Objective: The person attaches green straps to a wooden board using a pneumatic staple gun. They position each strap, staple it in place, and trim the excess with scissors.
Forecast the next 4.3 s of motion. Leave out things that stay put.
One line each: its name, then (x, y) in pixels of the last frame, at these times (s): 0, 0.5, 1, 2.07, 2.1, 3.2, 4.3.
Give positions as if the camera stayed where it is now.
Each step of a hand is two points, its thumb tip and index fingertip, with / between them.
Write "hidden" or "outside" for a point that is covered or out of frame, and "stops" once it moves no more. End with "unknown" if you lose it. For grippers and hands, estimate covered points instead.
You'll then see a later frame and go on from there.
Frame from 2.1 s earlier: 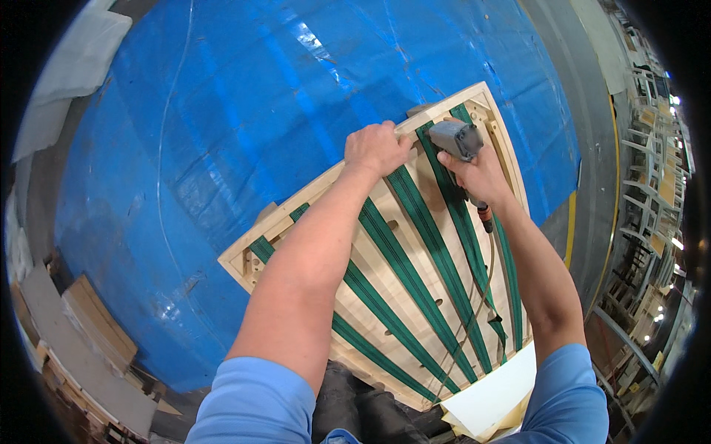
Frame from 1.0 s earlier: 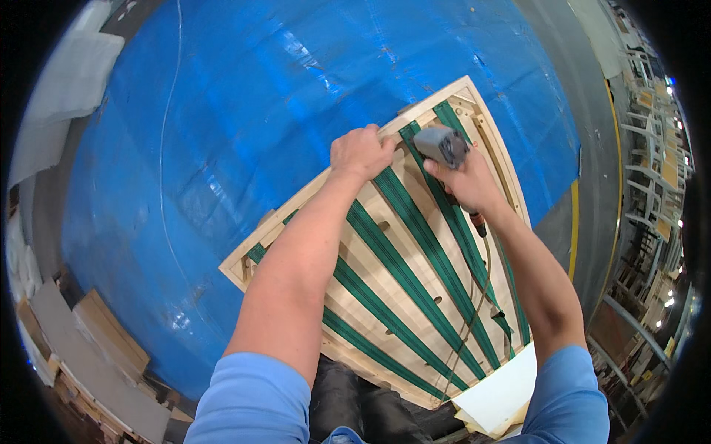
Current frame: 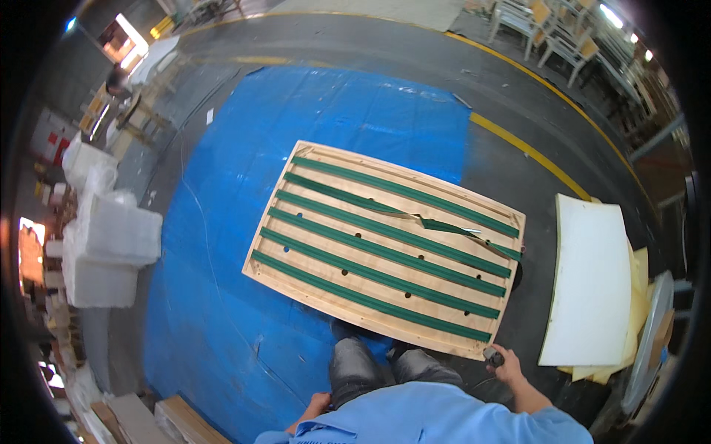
gray pneumatic staple gun: (493, 357) (518, 359) (561, 366) (541, 267) (533, 265) (560, 275) (560, 275)
green webbing strap: (402, 215) (402, 215) (402, 215) (402, 215) (402, 215) (388, 220) (406, 223)
left hand: (341, 404)/(336, 397) (341, 365)/(339, 360) (410, 437)/(408, 439) (490, 251)/(474, 260) (487, 245)/(471, 256) (507, 258)/(503, 259) (522, 264)/(522, 262)
right hand: (486, 370)/(492, 346) (510, 366)/(519, 345) (552, 372)/(566, 354) (535, 276)/(530, 264) (530, 274)/(524, 263) (500, 249)/(495, 252) (495, 243)/(491, 250)

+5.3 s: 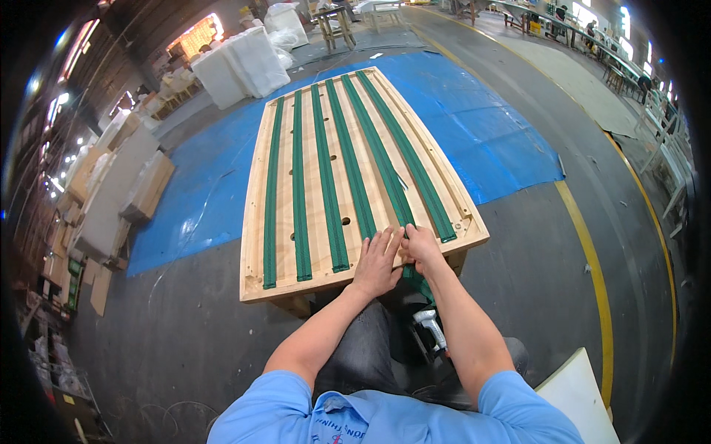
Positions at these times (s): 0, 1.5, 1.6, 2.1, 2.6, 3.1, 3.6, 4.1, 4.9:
green webbing strap: (389, 178) (394, 200) (396, 200) (396, 198) (395, 198) (397, 200) (396, 200) (392, 194) (388, 191)
left hand: (398, 268)/(400, 228) (401, 268)/(412, 240) (405, 268)/(413, 240) (405, 269)/(418, 245) (406, 270)/(419, 249) (408, 269)/(421, 250) (406, 271)/(418, 251) (403, 272)/(413, 256) (421, 287)/(420, 274)
right hand: (408, 222)/(400, 232) (421, 286)/(414, 300) (423, 288)/(416, 302) (428, 298)/(422, 312) (429, 302)/(424, 316) (431, 304)/(426, 318) (428, 303)/(423, 318) (423, 297)/(421, 311) (412, 293)/(407, 291)

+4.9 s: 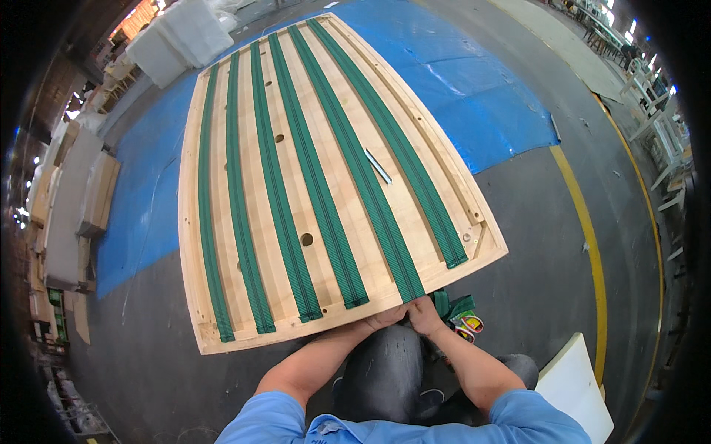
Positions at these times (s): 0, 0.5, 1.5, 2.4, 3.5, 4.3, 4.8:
gray pneumatic staple gun: hidden (427, 337) (491, 337) (449, 300) (431, 305) (466, 311) (451, 297)
green webbing strap: (363, 178) (371, 195) hidden hidden hidden (371, 187) (374, 183)
right hand: (403, 303)/(396, 299) (435, 298)/(434, 290) (476, 347)/(488, 308) (431, 309)/(440, 294) (418, 317)/(428, 303) (449, 313)/(466, 277) (432, 299)/(448, 268)

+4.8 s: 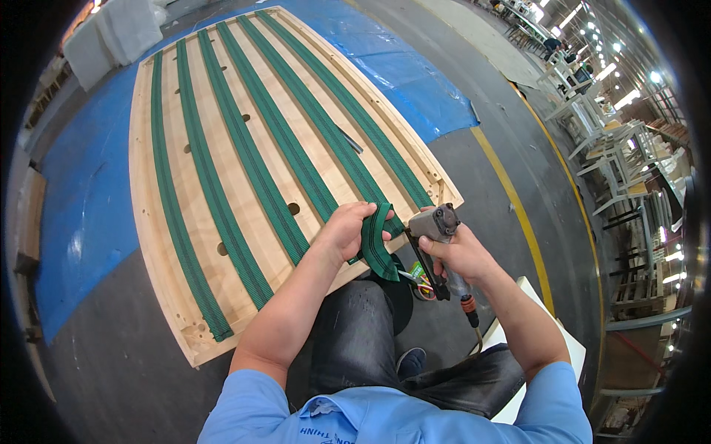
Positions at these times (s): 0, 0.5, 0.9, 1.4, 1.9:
gray pneumatic staple gun: (435, 233) (427, 237) (424, 242) (423, 299) (392, 299)
left hand: (371, 204)/(383, 210) (372, 204)/(382, 210) (372, 204)/(386, 210) (378, 204)/(393, 216) (384, 212)/(400, 220)
right hand: (420, 239)/(421, 216) (412, 246)/(414, 219) (410, 254)/(411, 225) (414, 305)/(416, 296) (387, 305)/(399, 295)

